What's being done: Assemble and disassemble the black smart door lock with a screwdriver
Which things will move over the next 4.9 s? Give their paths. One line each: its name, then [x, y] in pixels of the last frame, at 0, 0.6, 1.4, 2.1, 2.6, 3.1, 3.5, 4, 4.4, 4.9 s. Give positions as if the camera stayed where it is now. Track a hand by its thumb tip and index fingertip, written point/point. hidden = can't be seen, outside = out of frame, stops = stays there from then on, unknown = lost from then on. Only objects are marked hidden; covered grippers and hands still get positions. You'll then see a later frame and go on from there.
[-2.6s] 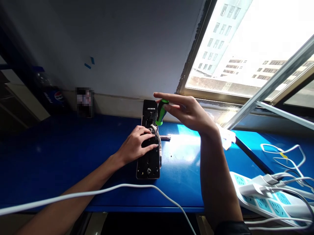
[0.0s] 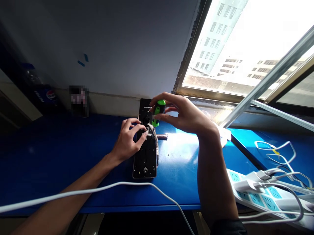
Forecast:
green and black screwdriver: [156, 117] [165, 115] [170, 131] [169, 113] [168, 111] [169, 109] [168, 109] [166, 110] [159, 109] [153, 112]
black smart door lock: [146, 140] [146, 140] [147, 141] [153, 148] [156, 151] stops
small black screw: [168, 155] [168, 155] [169, 156] [154, 143] [152, 140] [152, 137] [151, 136] [150, 137] [148, 135] [149, 132]
left hand: [147, 134]/[147, 129] [147, 135]/[146, 125] [149, 138]/[148, 124] [155, 147]/[150, 126] [155, 142]/[153, 130] [153, 139]/[153, 136] [152, 139]/[153, 136] [153, 140]/[152, 138] [151, 138]/[149, 138] [151, 138]/[151, 134]
right hand: [155, 117]/[150, 106] [160, 113]/[159, 103] [166, 130]/[165, 124] [168, 102]/[167, 93] [166, 98]/[167, 89] [167, 96]/[167, 81] [167, 95]/[166, 79] [168, 100]/[167, 87] [160, 105]/[156, 82] [156, 109]/[140, 89]

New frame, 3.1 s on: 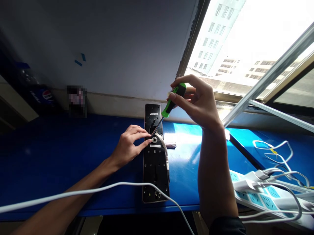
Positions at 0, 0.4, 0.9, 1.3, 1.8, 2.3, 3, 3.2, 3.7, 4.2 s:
green and black screwdriver: [168, 109] [167, 109] [165, 110] [157, 109] [151, 112] [150, 114] [153, 112] [151, 111] [152, 113] [150, 111]
left hand: [152, 140]/[152, 137] [151, 139]/[152, 137] [152, 140]/[151, 139] [150, 139]/[148, 139] [150, 139]/[150, 134] [150, 139]/[149, 132] stops
right hand: [166, 96]/[166, 81] [166, 95]/[165, 79] [167, 100]/[166, 87] [159, 106]/[155, 82] [155, 110]/[138, 89] [143, 112]/[137, 95] [150, 104]/[145, 91] [153, 101]/[143, 86] [148, 105]/[144, 91] [152, 100]/[142, 87]

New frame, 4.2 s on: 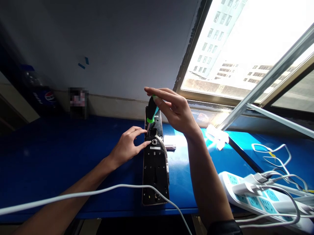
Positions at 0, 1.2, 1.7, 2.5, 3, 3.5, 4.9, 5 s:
green and black screwdriver: [151, 114] [149, 115] [151, 116] [148, 116] [150, 114] [151, 114] [167, 146] [165, 147]
black smart door lock: [155, 153] [154, 153] [153, 153] [154, 154] [155, 154] [156, 154] [149, 142] [150, 142]
left hand: [150, 141]/[150, 132] [151, 141]/[149, 132] [151, 141]/[149, 128] [152, 141]/[147, 128] [152, 141]/[147, 129] [151, 141]/[147, 129] [147, 130]/[143, 123] [147, 130]/[144, 123]
right hand: [154, 104]/[144, 91] [151, 108]/[139, 93] [152, 113]/[142, 94] [146, 116]/[139, 100] [147, 117]/[142, 99] [150, 118]/[142, 99] [162, 144]/[163, 139] [160, 143]/[162, 139]

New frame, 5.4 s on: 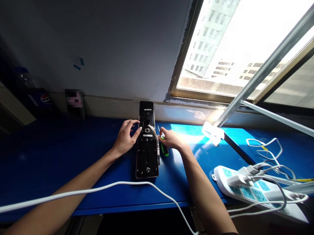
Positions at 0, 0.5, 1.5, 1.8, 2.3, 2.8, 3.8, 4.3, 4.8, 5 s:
green and black screwdriver: [163, 144] [162, 143] [162, 143] [162, 143] [162, 143] [162, 143] [163, 144] [174, 122] [188, 120] [179, 128]
left hand: [142, 129]/[140, 123] [141, 131]/[136, 138] stops
right hand: [158, 137]/[160, 136] [156, 128]/[166, 135] [155, 127]/[165, 136] [156, 127]/[165, 136] [157, 126]/[163, 134] [160, 125]/[155, 123] [156, 141]/[162, 140] [171, 122]/[174, 121] [192, 112]/[200, 106] [179, 114]/[181, 108]

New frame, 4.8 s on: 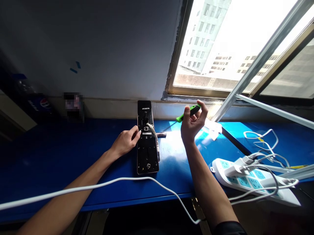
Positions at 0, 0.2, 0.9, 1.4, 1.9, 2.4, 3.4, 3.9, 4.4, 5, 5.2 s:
green and black screwdriver: [184, 116] [175, 124] [171, 125] [172, 124] [174, 127] [167, 137] [165, 160] [160, 170] [171, 166] [166, 168] [165, 164]
left hand: [141, 132]/[136, 137] [141, 132]/[136, 138] [147, 147]/[157, 147] [149, 147]/[158, 144] [148, 148]/[157, 147] [151, 163]/[161, 161] [148, 164]/[157, 163] [148, 165]/[156, 163] stops
right hand: [187, 108]/[195, 102] [175, 111]/[177, 106] [173, 114]/[177, 107] [175, 113]/[179, 108] [176, 113]/[181, 108] [163, 121]/[165, 116] [151, 149]/[166, 147] [158, 159]/[147, 159] [166, 159]/[157, 151] [161, 152]/[155, 150] [161, 155]/[158, 149]

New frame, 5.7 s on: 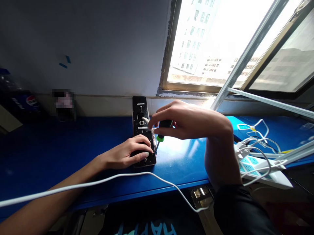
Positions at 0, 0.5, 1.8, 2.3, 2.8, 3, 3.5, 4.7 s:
green and black screwdriver: [161, 134] [163, 130] [164, 133] [164, 134] [162, 133] [160, 132] [163, 128] [194, 123]
black smart door lock: [143, 132] [143, 132] [144, 132] [144, 132] [144, 132] [144, 132] [144, 132] [149, 131]
small black screw: hidden hidden hidden hidden hidden hidden [155, 152] [174, 148]
left hand: [148, 156]/[155, 155] [146, 146]/[155, 150] [147, 149]/[157, 154] [148, 147]/[157, 154] [148, 148]/[157, 155] [148, 148]/[157, 154] [148, 148]/[157, 153] [171, 146]/[173, 150]
right hand: [157, 133]/[153, 134] [167, 129]/[155, 129] [159, 131]/[163, 133] [160, 135]/[150, 133] [164, 129]/[156, 129] [162, 128]/[155, 127] [166, 125]/[157, 123] [193, 120]/[192, 117]

